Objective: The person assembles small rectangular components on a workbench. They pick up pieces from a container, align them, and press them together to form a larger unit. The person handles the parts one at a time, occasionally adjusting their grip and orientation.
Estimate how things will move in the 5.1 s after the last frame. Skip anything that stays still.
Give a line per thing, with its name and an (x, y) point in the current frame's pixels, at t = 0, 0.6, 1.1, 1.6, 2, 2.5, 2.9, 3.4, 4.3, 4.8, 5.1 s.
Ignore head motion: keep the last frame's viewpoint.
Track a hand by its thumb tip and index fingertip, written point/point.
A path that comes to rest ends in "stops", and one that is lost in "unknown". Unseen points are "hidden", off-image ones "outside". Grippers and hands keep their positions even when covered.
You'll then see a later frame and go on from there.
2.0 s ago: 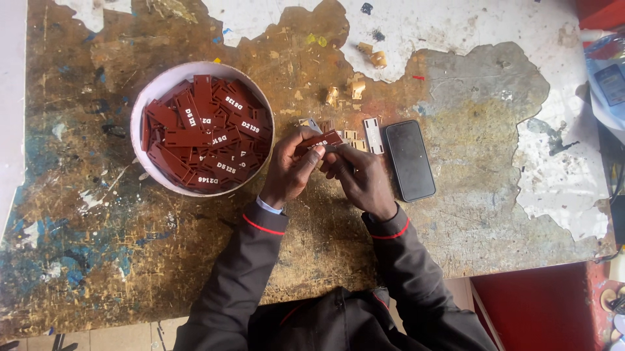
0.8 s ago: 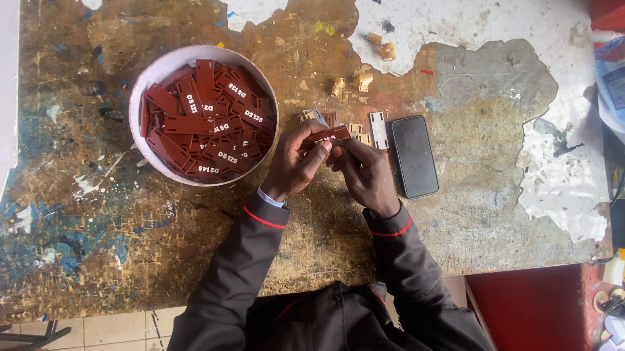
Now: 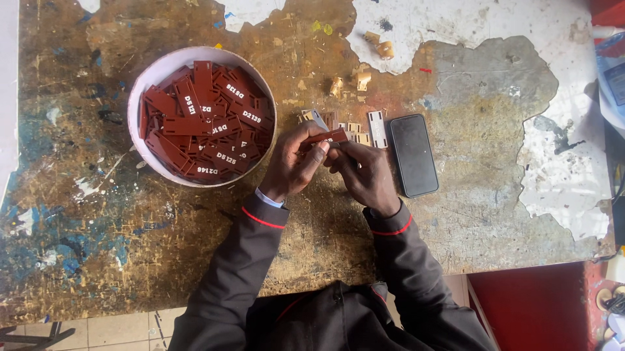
reddish-brown numbered tag: (323, 138) (320, 130) (319, 126) (317, 123) (319, 125) (323, 130) (329, 137) stops
teal-handled craft knife: hidden hidden hidden hidden (352, 174) (357, 175) (355, 175) (370, 160) (349, 189) stops
left hand: (328, 142)/(332, 144) (331, 147)/(330, 126) (332, 146)/(329, 119) (332, 145)/(326, 116) (325, 137)/(326, 120) (329, 136)/(329, 114) (332, 143)/(335, 134) (330, 142)/(331, 134) (327, 140)/(337, 136) (328, 139)/(338, 139) (329, 143)/(338, 144)
right hand: (331, 150)/(327, 164) (330, 152)/(326, 164) (333, 150)/(329, 161) (336, 147)/(329, 156) (348, 140)/(335, 151) (368, 145)/(353, 162) (361, 156)/(359, 164) (341, 146)/(349, 148) (341, 149)/(330, 160) stops

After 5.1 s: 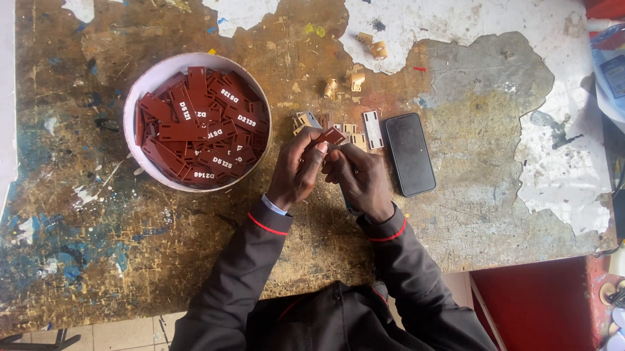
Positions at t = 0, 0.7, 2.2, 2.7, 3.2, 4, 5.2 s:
reddish-brown numbered tag: (325, 141) (324, 143) (325, 143) (311, 131) (307, 129) (311, 123) (321, 136)
teal-handled craft knife: (347, 192) (347, 194) hidden hidden hidden (353, 159) hidden
left hand: (324, 144)/(333, 145) (321, 145)/(331, 148) (324, 143)/(333, 143) (320, 147)/(319, 126) (316, 144)/(318, 122) (315, 131)/(320, 113) (326, 142)/(334, 140)
right hand: (334, 152)/(325, 164) (331, 154)/(325, 167) (332, 155)/(328, 169) (333, 151)/(323, 161) (335, 148)/(342, 157) (324, 153)/(330, 136) (331, 149)/(328, 167)

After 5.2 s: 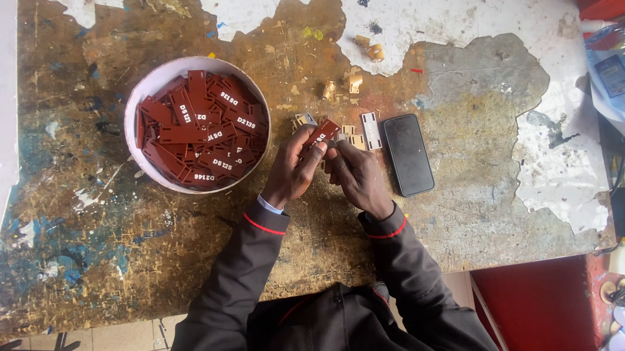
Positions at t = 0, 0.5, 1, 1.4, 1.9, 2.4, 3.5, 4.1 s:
reddish-brown numbered tag: (320, 137) (319, 139) (320, 140) (322, 141) (318, 140) (307, 128) (324, 141) (322, 140)
teal-handled craft knife: hidden hidden hidden hidden hidden (345, 182) (348, 172) (353, 171)
left hand: (326, 143)/(333, 142) (325, 143)/(333, 142) (325, 143)/(333, 147) (326, 147)/(334, 147) (326, 148)/(331, 140) (333, 145)/(322, 124) (333, 163)/(338, 135) (331, 162)/(338, 136)
right hand: (331, 151)/(328, 169) (331, 151)/(328, 169) (331, 152)/(327, 170) (330, 153)/(328, 171) (329, 154)/(327, 173) (331, 151)/(328, 174) (337, 178)/(320, 164) (335, 173)/(325, 143)

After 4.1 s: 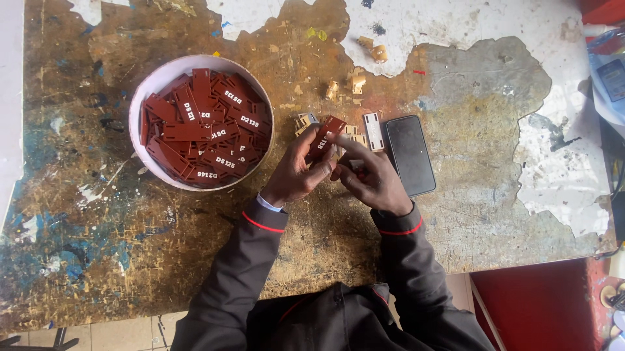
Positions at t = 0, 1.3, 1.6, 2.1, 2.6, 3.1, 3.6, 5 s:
reddish-brown numbered tag: (325, 138) (331, 140) (331, 141) (330, 141) (332, 142) (330, 141) (331, 143) (310, 127)
left hand: (333, 160)/(340, 135) (331, 145)/(343, 142) (329, 146)/(342, 144) (328, 146)/(341, 145) (332, 149)/(343, 148) (331, 146)/(343, 143) (330, 145)/(342, 143) (323, 139)/(323, 119)
right hand: (338, 171)/(329, 141) (343, 148)/(337, 158) (343, 148)/(337, 158) (341, 150)/(337, 160) (340, 151)/(336, 164) (343, 148)/(338, 158) (339, 152)/(337, 163) (337, 149)/(344, 154)

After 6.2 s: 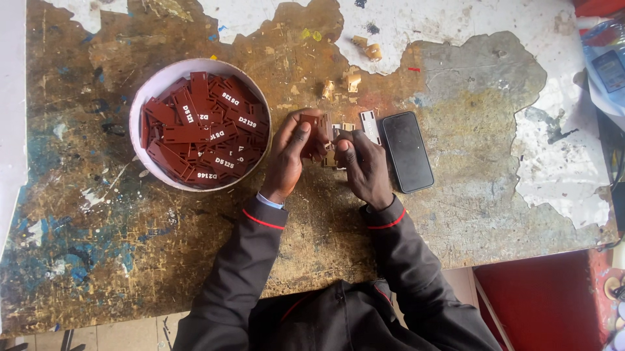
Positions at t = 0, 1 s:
reddish-brown numbered tag: (312, 135) (213, 110)
left hand: (307, 123)/(319, 111) (229, 98)/(193, 78)

